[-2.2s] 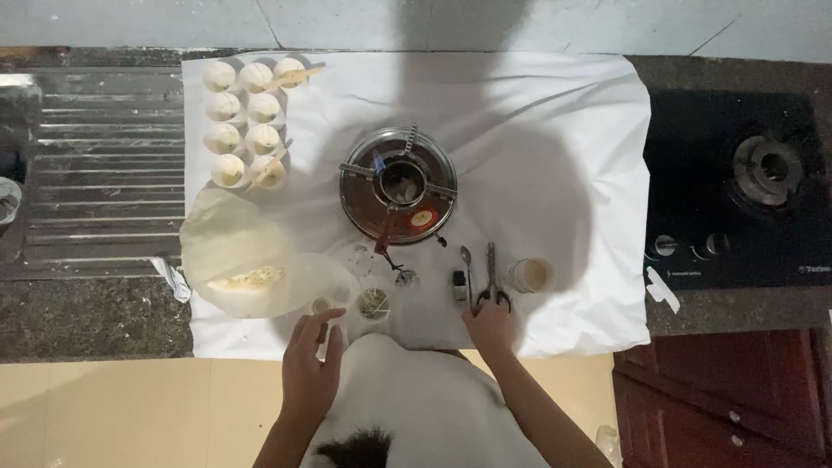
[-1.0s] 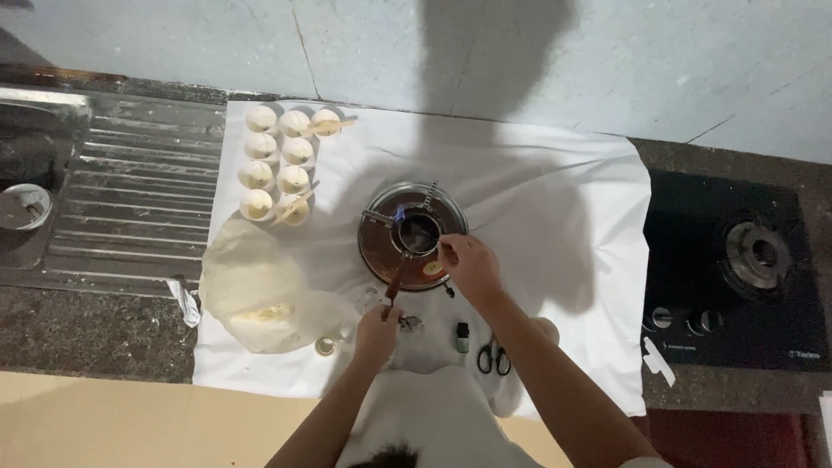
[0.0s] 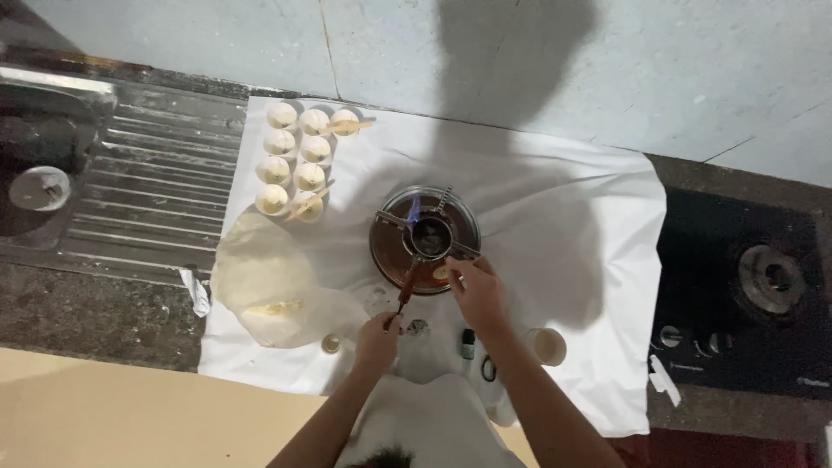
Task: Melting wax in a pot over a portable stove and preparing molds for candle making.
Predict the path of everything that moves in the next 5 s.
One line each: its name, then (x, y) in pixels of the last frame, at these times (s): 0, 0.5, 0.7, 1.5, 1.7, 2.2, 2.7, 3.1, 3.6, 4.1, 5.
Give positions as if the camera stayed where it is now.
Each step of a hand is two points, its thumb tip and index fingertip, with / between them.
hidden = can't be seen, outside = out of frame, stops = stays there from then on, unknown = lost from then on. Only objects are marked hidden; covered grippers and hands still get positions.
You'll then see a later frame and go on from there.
right hand: (451, 274)/(449, 266) (448, 268)/(449, 264) (455, 263)/(456, 257) (462, 258)/(452, 258) (467, 258)/(454, 254) (456, 264)/(450, 258) (452, 251)/(450, 246) stops

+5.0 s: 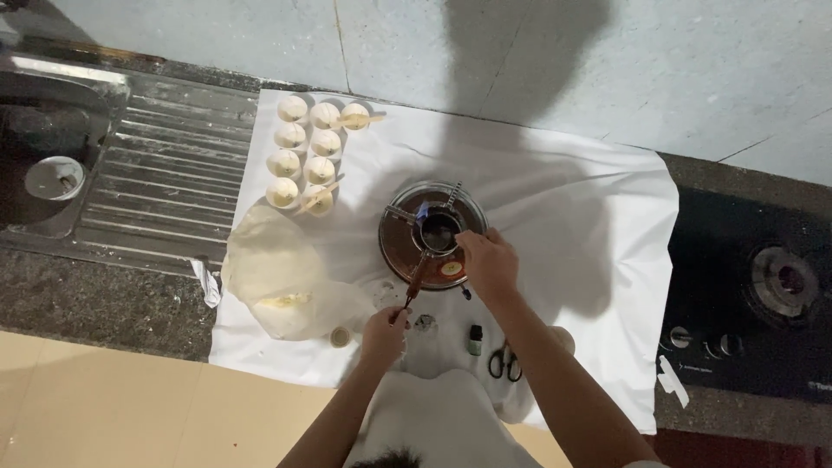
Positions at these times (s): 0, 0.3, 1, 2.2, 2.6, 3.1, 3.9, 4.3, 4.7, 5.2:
right hand: (464, 243)/(460, 241) (464, 242)/(459, 238) (462, 245)/(462, 243) (459, 247)/(455, 244) (460, 246)/(455, 244) (462, 251)/(459, 248) (462, 259)/(458, 254) (467, 254)/(461, 249) (463, 260)/(458, 253) (460, 258)/(455, 254)

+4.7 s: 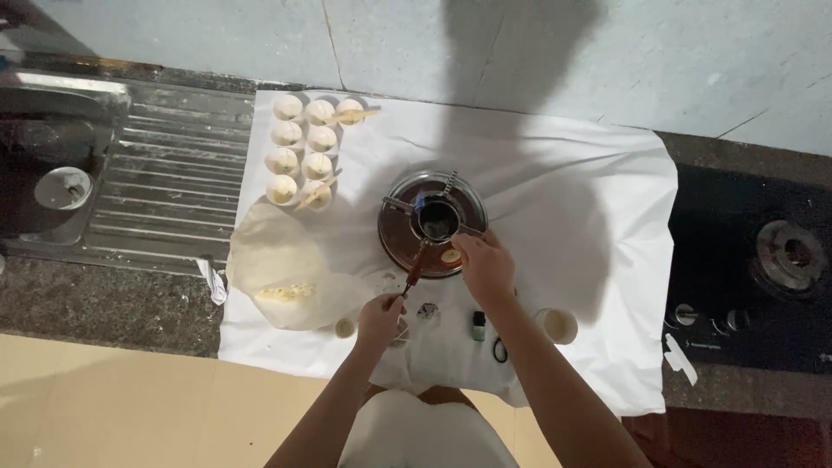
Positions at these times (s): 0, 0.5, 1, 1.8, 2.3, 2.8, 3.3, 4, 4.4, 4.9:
right hand: (460, 246)/(455, 239) (457, 243)/(452, 240) (457, 243)/(454, 243) (459, 246)/(457, 241) (471, 241)/(475, 235) (475, 252)/(481, 261) (454, 259)/(456, 261) (453, 260)/(455, 263) (452, 257)/(451, 249) (460, 257)/(461, 255)

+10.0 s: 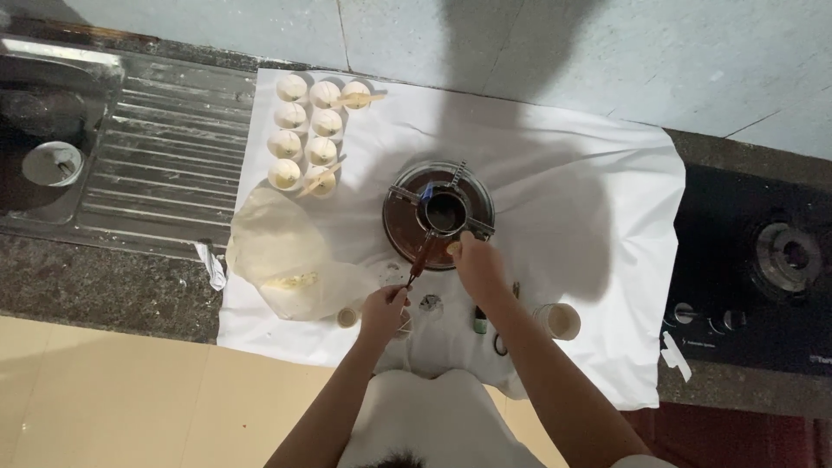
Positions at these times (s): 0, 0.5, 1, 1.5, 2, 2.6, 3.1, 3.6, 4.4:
right hand: (461, 248)/(464, 254) (454, 250)/(457, 256) (468, 244)/(472, 245) (470, 238)/(471, 242) (465, 236)/(466, 242) (466, 234)/(466, 242) (470, 234)/(471, 244) (469, 234)/(467, 234) (470, 234)/(470, 230)

